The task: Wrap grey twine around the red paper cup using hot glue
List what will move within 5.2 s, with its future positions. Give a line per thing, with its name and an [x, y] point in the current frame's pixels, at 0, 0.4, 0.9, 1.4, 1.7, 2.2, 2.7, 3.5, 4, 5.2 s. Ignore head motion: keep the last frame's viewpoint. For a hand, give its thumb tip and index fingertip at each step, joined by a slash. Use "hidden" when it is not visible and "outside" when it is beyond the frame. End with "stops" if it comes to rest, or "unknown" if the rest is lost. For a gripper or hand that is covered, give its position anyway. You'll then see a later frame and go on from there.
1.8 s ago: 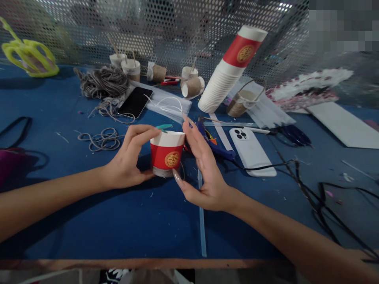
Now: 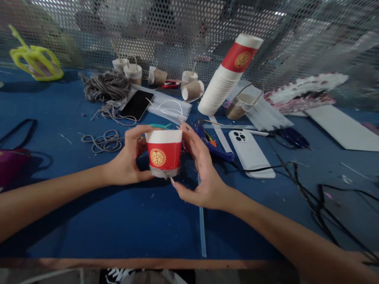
red and white paper cup with trimmed rim: [164, 151] [167, 150] [163, 143] [157, 133] [158, 134] [160, 140] [169, 149] stops
grey twine strand: [166, 174] [167, 170] [163, 171] [161, 163] [161, 163] [172, 168] stops
left hand: [160, 169]/[154, 130] [160, 168]/[159, 132] [160, 163]/[153, 131] [154, 155]/[144, 119] [155, 155]/[146, 118] [163, 159]/[156, 123] [162, 166]/[162, 129] [163, 171]/[161, 129] [161, 168]/[160, 126] [164, 169]/[164, 128]
right hand: [174, 179]/[188, 125] [172, 175]/[186, 125] [171, 187]/[182, 148] [222, 158]/[213, 124] [213, 159]/[209, 134] [164, 186]/[162, 181] [185, 166]/[191, 180] [188, 165]/[192, 178] [196, 172]/[198, 181] [187, 180]/[190, 197]

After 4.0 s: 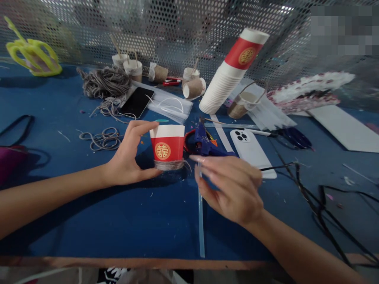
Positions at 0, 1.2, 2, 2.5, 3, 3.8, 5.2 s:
grey twine strand: [176, 166] [175, 168] [172, 168] [172, 168] [171, 169] [169, 170] [174, 169]
left hand: [161, 166]/[160, 124] [163, 168]/[164, 126] [167, 168]/[167, 127] [165, 163]/[166, 130] [164, 164]/[167, 131] [165, 165]/[170, 133] [165, 164]/[166, 130]
right hand: [196, 172]/[198, 181] [187, 180]/[190, 197] [182, 179]/[184, 185] [181, 181]/[178, 184] [181, 181]/[179, 185] [177, 183]/[175, 185] [187, 175]/[188, 183]

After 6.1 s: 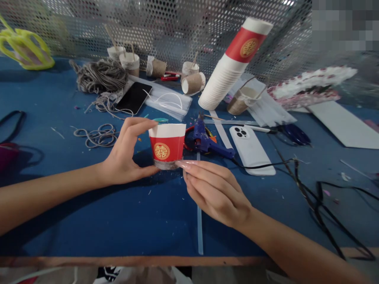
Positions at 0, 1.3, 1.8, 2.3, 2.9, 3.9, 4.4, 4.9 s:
red and white paper cup with trimmed rim: [168, 144] [169, 154] [165, 144] [155, 130] [152, 127] [156, 130] [158, 133] [161, 135]
grey twine strand: [172, 166] [169, 179] [171, 166] [170, 156] [168, 155] [158, 160] stops
blue hot glue gun: [204, 141] [204, 141] [204, 141] [204, 141] [204, 141] [204, 141] [265, 118] [218, 154]
left hand: [160, 166]/[156, 123] [159, 166]/[155, 132] [158, 159]/[156, 133] [156, 151]/[141, 124] [158, 151]/[139, 115] [156, 154]/[144, 111] [154, 155]/[149, 118] [150, 153]/[156, 113]
right hand: [186, 175]/[186, 182] [181, 177]/[204, 139] [184, 169]/[191, 140] [183, 192]/[177, 169] [217, 170]/[209, 170] [214, 149]/[212, 138] [237, 123]/[234, 132] [200, 161]/[207, 175]

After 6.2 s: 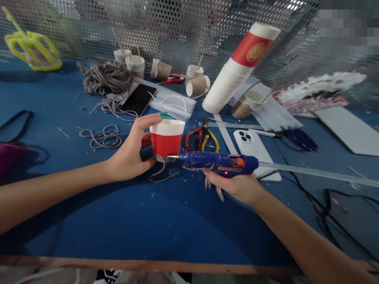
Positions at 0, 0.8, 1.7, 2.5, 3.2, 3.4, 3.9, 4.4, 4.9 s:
grey twine strand: [163, 166] [161, 165] [156, 164] [153, 164] [151, 164] [151, 164] stops
blue hot glue gun: [218, 163] [219, 162] [222, 162] [225, 161] [227, 162] [228, 161] [229, 160] stops
left hand: [156, 158]/[162, 122] [158, 158]/[162, 123] [159, 159]/[157, 124] [160, 159]/[154, 123] [162, 159]/[152, 123] [162, 160]/[151, 123] [160, 161]/[150, 123] stops
right hand: [198, 169]/[206, 178] [202, 169]/[212, 186] [206, 171]/[213, 185] [209, 169]/[217, 182] [211, 172]/[217, 179] [212, 170]/[223, 181] [213, 170]/[224, 182] [215, 168]/[224, 180] [218, 167]/[227, 180]

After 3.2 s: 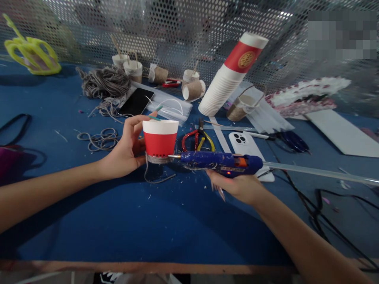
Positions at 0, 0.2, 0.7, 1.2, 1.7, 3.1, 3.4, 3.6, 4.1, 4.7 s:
blue hot glue gun: [221, 163] [221, 162] [223, 161] [224, 160] [224, 159] hidden [225, 160] [225, 160] [225, 162] [233, 144]
right hand: [206, 173]/[212, 180] [206, 171]/[217, 181] [208, 171]/[218, 182] [210, 169]/[218, 180] [212, 168]/[221, 180] unknown

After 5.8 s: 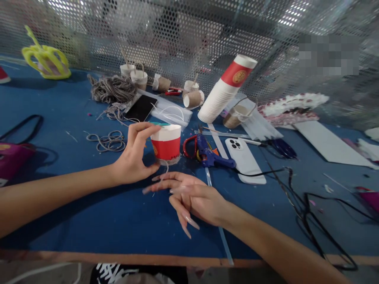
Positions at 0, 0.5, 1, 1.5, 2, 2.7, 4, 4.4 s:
red and white paper cup with trimmed rim: [166, 144] [168, 151] [170, 152] [172, 154] [171, 152] [173, 154] [173, 159] [173, 159]
grey twine strand: [167, 166] [173, 172] [176, 168] [176, 168] [176, 168] [175, 170] [172, 177] [172, 178]
left hand: [156, 158]/[162, 126] [158, 166]/[168, 134] [164, 167]/[169, 136] [165, 168]/[171, 136] [162, 168]/[169, 135] [163, 169]/[169, 136] [163, 175]/[169, 141] [162, 176]/[169, 142]
right hand: [175, 185]/[165, 180] [182, 179]/[186, 193] [192, 167]/[194, 182] [190, 167]/[193, 181] [191, 169]/[193, 183] [191, 169]/[192, 181] [193, 173]/[193, 183] [194, 175]/[190, 183]

